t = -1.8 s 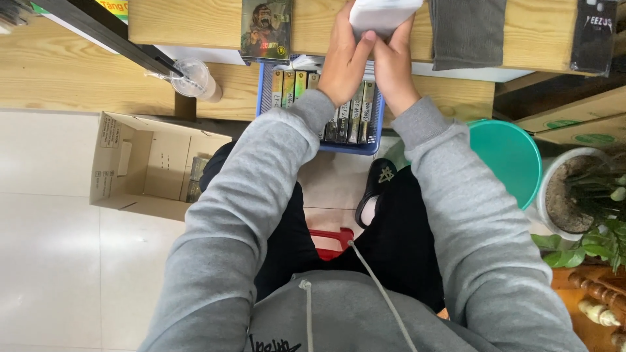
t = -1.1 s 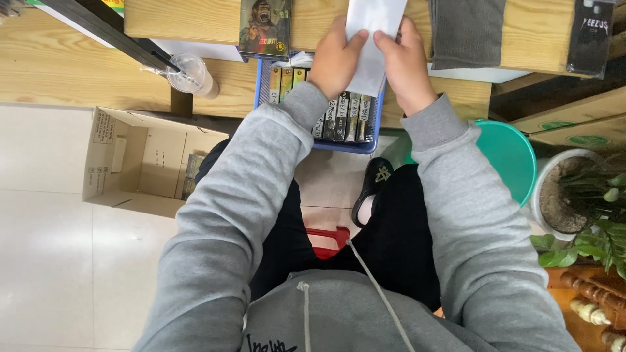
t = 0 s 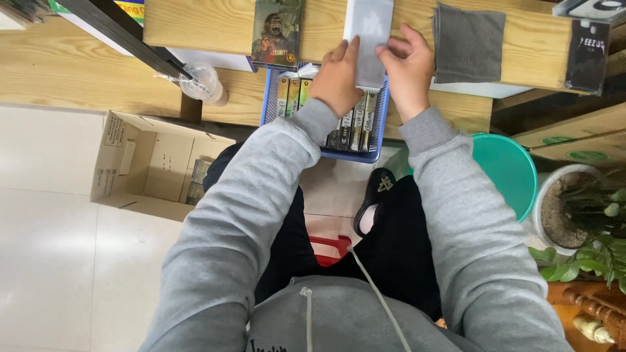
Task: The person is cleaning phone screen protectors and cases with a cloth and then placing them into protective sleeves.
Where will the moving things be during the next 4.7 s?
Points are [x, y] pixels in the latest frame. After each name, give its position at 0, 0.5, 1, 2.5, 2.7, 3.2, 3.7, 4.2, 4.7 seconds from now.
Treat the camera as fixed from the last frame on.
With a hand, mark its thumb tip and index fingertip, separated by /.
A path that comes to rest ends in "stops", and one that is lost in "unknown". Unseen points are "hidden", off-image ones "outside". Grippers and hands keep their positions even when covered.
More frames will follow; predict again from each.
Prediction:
stack of white sleeves: [369, 34] [370, 35] [357, 33] [364, 57] stops
single white sleeve: hidden hidden [392, 39] [349, 125] [378, 170] [382, 188] [340, 161] [323, 144] [296, 120]
black gorilla-print screen protector: hidden hidden hidden [362, 53] [411, 108] [470, 95] [371, 152] [351, 130] [325, 104]
left hand: [353, 91]/[354, 35] [349, 81]/[355, 35] [353, 89]/[358, 41] [333, 89]/[385, 102] [370, 134]/[408, 155] [381, 153]/[424, 177] [351, 112]/[405, 140] [327, 92]/[376, 97] [291, 69]/[347, 76]
right hand: [378, 47]/[402, 25] [383, 47]/[399, 31] [405, 46]/[410, 44] [402, 108]/[385, 94] [440, 117]/[391, 76] [534, 62]/[478, 46] [413, 101]/[371, 91] [373, 151]/[348, 101] [334, 209]/[301, 171]

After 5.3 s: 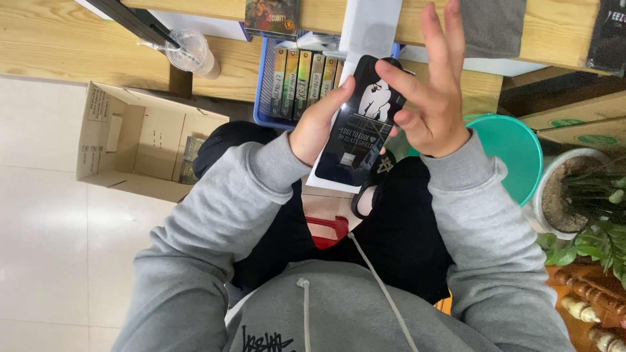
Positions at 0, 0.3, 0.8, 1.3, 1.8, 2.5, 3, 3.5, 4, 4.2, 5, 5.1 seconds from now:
single white sleeve: [325, 152] [318, 138] [311, 158] [338, 178] [336, 183] [327, 161] [335, 182] [339, 181] [343, 178] [347, 176] [320, 130] [319, 124]
black gorilla-print screen protector: [365, 122] [354, 106] [341, 82] [360, 108] [367, 123] [336, 80] [365, 118] [363, 118] [362, 111] [363, 106] [298, 53] [291, 50]
left hand: [352, 76]/[394, 99] [334, 60]/[386, 72] [301, 43]/[368, 58] [343, 72]/[364, 70] [362, 81]/[395, 129] [300, 41]/[365, 55] [353, 77]/[388, 89] [358, 79]/[398, 82] [347, 74]/[390, 64] [341, 70]/[389, 65] [247, 18]/[332, 15] [239, 16]/[316, 12]
right hand: [406, 116]/[374, 64] [376, 148]/[367, 79] [335, 196]/[299, 159] [370, 150]/[337, 99] [396, 126]/[377, 65] [329, 185]/[298, 138] [383, 128]/[365, 66] [387, 114]/[391, 41] [390, 107]/[399, 37] [394, 103]/[406, 30] [366, 157]/[343, 100] [364, 172]/[335, 119]

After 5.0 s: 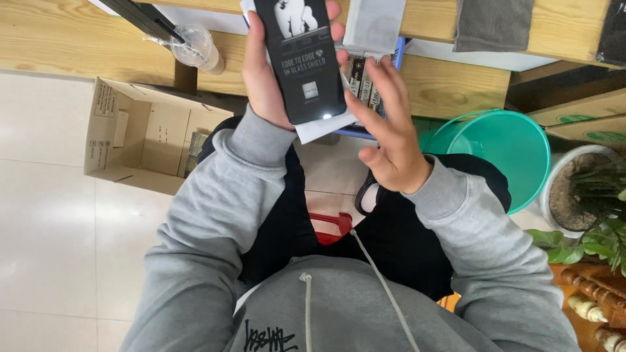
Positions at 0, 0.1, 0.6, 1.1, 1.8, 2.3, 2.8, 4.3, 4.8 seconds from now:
single white sleeve: [323, 126] [322, 120] [311, 107] [327, 136] [329, 100] [362, 125] [365, 100] [353, 104] [357, 110]
black gorilla-print screen protector: [301, 49] [294, 46] [328, 60] [309, 55] [350, 86] [381, 121] [392, 109] [447, 91] [444, 95]
left hand: [251, 15]/[335, 11] [243, 13]/[319, 8] [279, 26]/[346, 28] [258, 19]/[338, 27] [345, 61]/[342, 17] [396, 142]/[400, 66] [387, 113]/[381, 39] [359, 79]/[359, 73] [366, 84]/[365, 84]
right hand: [368, 153]/[346, 96] [367, 167]/[338, 115] [354, 182]/[336, 135] [377, 173]/[361, 115] [372, 194]/[342, 144] [413, 140]/[395, 79] [417, 102]/[402, 48] [509, 65]/[423, 56] [503, 75]/[436, 37]

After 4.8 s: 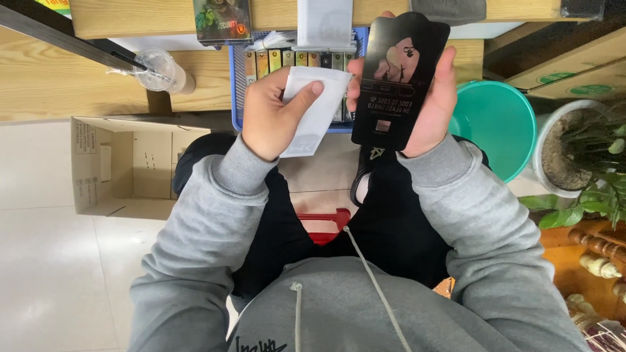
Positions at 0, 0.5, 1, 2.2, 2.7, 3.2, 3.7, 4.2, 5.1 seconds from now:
single white sleeve: [315, 111] [314, 117] [326, 105] [314, 97] [314, 99] [320, 106] [316, 130] [323, 122] [334, 121]
black gorilla-print screen protector: [398, 83] [398, 83] [379, 93] [400, 59] [389, 61] [360, 79] [345, 69] [343, 71] hidden
left hand: [319, 84]/[319, 84] [321, 86]/[316, 83] [333, 101]/[333, 97] [323, 90]/[327, 90] [327, 92]/[329, 90] [335, 97]/[336, 94] [330, 88]/[331, 95] [312, 75]/[314, 68] [344, 110]/[346, 93]
right hand: [450, 54]/[381, 25] [449, 48]/[373, 40] [422, 70]/[379, 32] [456, 44]/[444, 8] [432, 41]/[425, 27] [380, 59]/[406, 30] [346, 89]/[377, 28] [343, 99]/[351, 59] [355, 90]/[353, 78]

